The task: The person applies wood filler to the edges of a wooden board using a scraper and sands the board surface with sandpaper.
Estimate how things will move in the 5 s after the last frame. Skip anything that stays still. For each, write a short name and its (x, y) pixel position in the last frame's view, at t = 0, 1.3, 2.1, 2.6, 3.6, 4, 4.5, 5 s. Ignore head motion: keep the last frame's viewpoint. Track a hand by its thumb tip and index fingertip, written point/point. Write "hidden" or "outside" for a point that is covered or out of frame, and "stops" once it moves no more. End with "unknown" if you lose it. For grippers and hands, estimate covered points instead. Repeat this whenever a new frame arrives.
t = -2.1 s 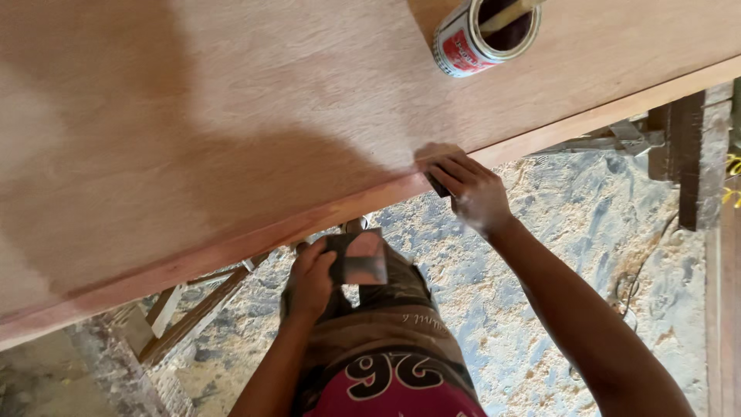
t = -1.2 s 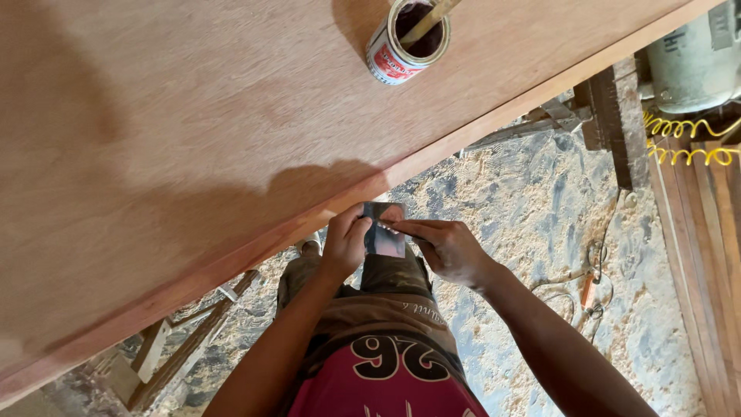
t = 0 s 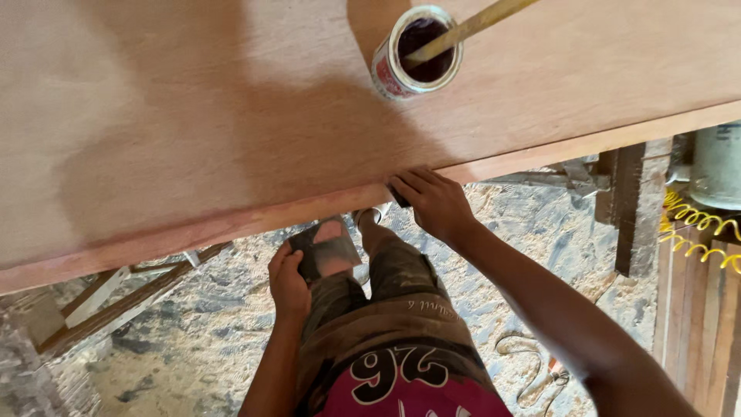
wide dark metal scraper blade: (324, 248) (370, 259) (360, 270) (364, 241) (321, 199) (332, 236) (345, 246) (354, 248)
small black metal scraper blade: (399, 193) (434, 202) (381, 212) (429, 211) (407, 203) (402, 201) (393, 195) (428, 193)
left hand: (297, 253)/(305, 238) (341, 248)/(347, 237) (330, 261)/(335, 248) (339, 231)/(349, 224) (293, 201)/(307, 201) (306, 240)/(318, 233) (320, 243)/(329, 244) (329, 243)/(341, 238)
right hand: (413, 196)/(393, 178) (445, 204)/(424, 183) (391, 226)/(373, 199) (442, 210)/(418, 196) (426, 198)/(394, 202) (419, 200)/(391, 190) (411, 196)/(387, 177) (429, 187)/(414, 179)

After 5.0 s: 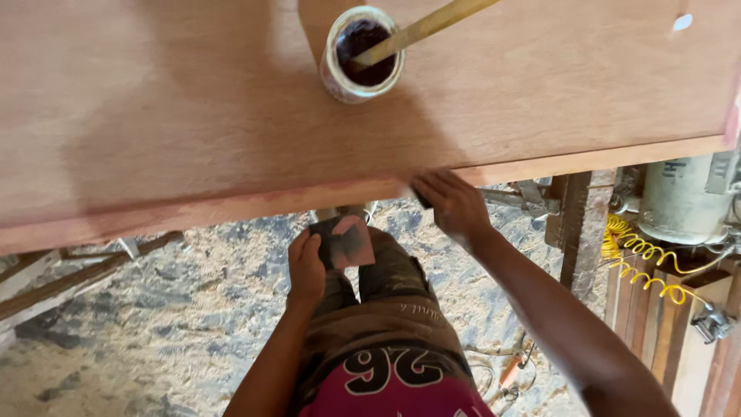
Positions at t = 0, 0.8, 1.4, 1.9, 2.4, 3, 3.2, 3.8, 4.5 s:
wide dark metal scraper blade: (342, 242) (340, 249) (356, 238) (379, 228) (331, 199) (350, 231) (361, 234) (373, 235) (347, 254)
small black metal scraper blade: (423, 195) (413, 195) (420, 214) (402, 224) (404, 190) (420, 204) (432, 204) (452, 200) (380, 196)
left hand: (317, 235)/(329, 232) (312, 242)/(314, 235) (330, 228)/(334, 221) (361, 213)/(368, 215) (307, 193)/(317, 195) (328, 228)/(338, 225) (338, 228)/(344, 223) (349, 232)/(347, 227) (322, 257)/(321, 250)
right hand: (424, 189)/(411, 179) (416, 198)/(399, 185) (428, 220)/(411, 203) (400, 229)/(381, 214) (417, 194)/(395, 181) (434, 205)/(413, 185) (447, 206)/(427, 184) (458, 203)/(443, 184) (394, 206)/(374, 182)

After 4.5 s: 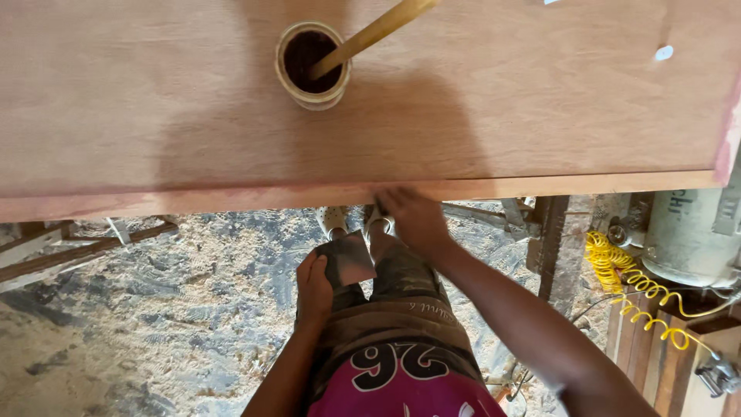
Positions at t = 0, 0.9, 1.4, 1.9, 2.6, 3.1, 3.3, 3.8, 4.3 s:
wide dark metal scraper blade: (345, 259) (387, 195) (431, 170) (461, 200) (466, 218) (419, 198) (409, 205) (376, 153) (416, 216)
small black metal scraper blade: (382, 203) (436, 201) (496, 206) (547, 210) (521, 217) (511, 179) (476, 168) (486, 141) (466, 166)
left hand: (320, 260)/(320, 254) (362, 190)/(371, 184) (403, 162)/(415, 159) (439, 181)/(450, 175) (452, 200)/(465, 196) (389, 190)/(404, 175) (383, 188)/(403, 177) (339, 150)/(355, 135) (384, 195)/(397, 178)
right hand: (395, 214)/(377, 189) (434, 211)/(437, 186) (491, 214)/(493, 194) (548, 216)/(546, 200) (525, 213)/(513, 202) (511, 174)/(500, 156) (476, 162)/(471, 148) (488, 146)/(477, 129) (481, 169)/(453, 164)

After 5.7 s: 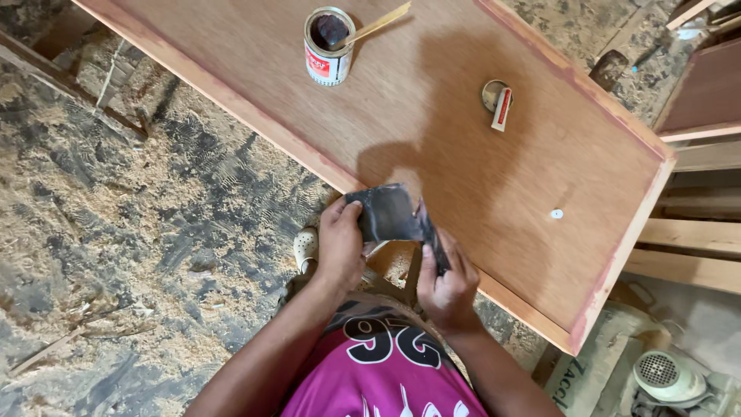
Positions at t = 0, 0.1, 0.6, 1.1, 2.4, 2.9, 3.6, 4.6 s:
wide dark metal scraper blade: (383, 213) (382, 213) (357, 231) (290, 237) (311, 257) (316, 259) (337, 233) (308, 250)
small black metal scraper blade: (432, 237) (427, 248) (395, 237) (383, 209) (385, 222) (397, 225) (363, 263) (381, 218)
left hand: (357, 202)/(370, 201) (354, 203)/(366, 201) (341, 217)/(351, 215) (268, 234)/(278, 237) (292, 249)/(302, 252) (298, 248)/(306, 247) (315, 227)/(322, 230) (290, 243)/(296, 246)
right hand: (430, 244)/(434, 228) (423, 252)/(424, 236) (424, 251)/(380, 233) (386, 212)/(381, 206) (391, 233)/(385, 211) (404, 235)/(397, 213) (365, 268)/(368, 255) (379, 235)/(383, 213)

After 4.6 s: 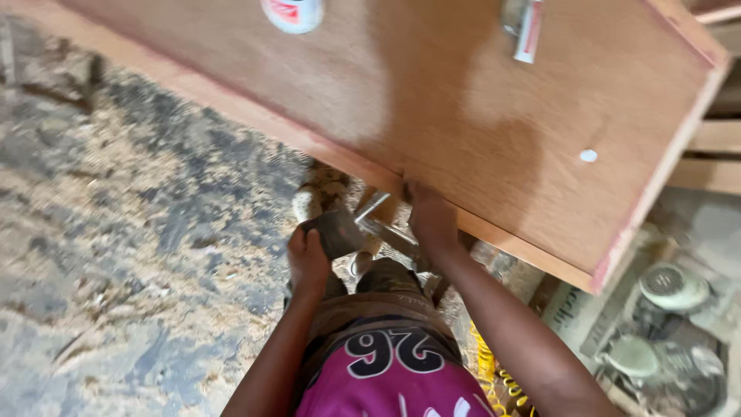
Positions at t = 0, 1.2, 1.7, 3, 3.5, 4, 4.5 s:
wide dark metal scraper blade: (332, 233) (322, 195) (315, 225) (310, 276) (312, 259) (329, 252) (345, 245)
small black metal scraper blade: (408, 189) (407, 181) (375, 210) (248, 83) (360, 128) (458, 179) (484, 174)
left hand: (313, 230)/(318, 230) (302, 191)/(305, 189) (293, 224)/(298, 222) (295, 288)/(305, 289) (295, 268)/(302, 266) (308, 258)/(317, 256) (326, 250)/(329, 245)
right hand: (407, 208)/(409, 182) (414, 189)/(403, 171) (385, 209)/(373, 199) (276, 85)/(237, 84) (378, 136)/(348, 133) (472, 189)/(442, 180) (494, 187)/(476, 169)

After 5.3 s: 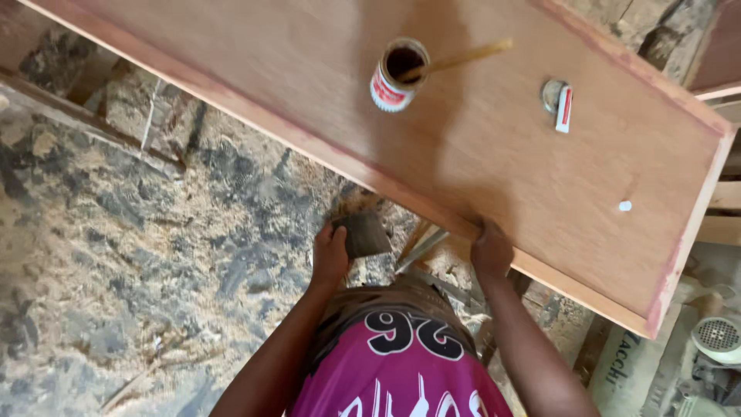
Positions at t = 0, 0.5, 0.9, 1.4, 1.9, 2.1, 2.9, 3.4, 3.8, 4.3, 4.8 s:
wide dark metal scraper blade: (361, 234) (374, 229) (323, 192) (293, 193) (330, 223) (336, 224) (354, 209) (337, 194) (332, 201) (346, 174) (337, 131)
small black metal scraper blade: (476, 221) (431, 204) (404, 201) (377, 198) (485, 188) (495, 231) (451, 205) (482, 204) (490, 187) (535, 149) (535, 149)
wooden stirring stick: (456, 60) (456, 60) (456, 60) (456, 60) (456, 60) (456, 60) (456, 60) (456, 60) (456, 60) (456, 60) (485, 43)
left hand: (344, 225)/(351, 225) (352, 217)/(360, 210) (299, 190)/(305, 181) (269, 203)/(274, 194) (307, 218)/(317, 215) (311, 220)/(321, 216) (339, 193)/(342, 187) (313, 184)/(318, 181) (309, 203)/(316, 199) (328, 178)/(333, 176) (320, 142)/(329, 144)
right hand: (471, 230)/(464, 220) (434, 184)/(422, 184) (397, 186)/(390, 185) (375, 191)/(379, 181) (490, 200)/(482, 187) (486, 213)/(480, 206) (430, 201)/(427, 196) (481, 212)/(479, 202) (485, 187)/(485, 178) (445, 106)/(457, 82) (439, 107)/(432, 94)

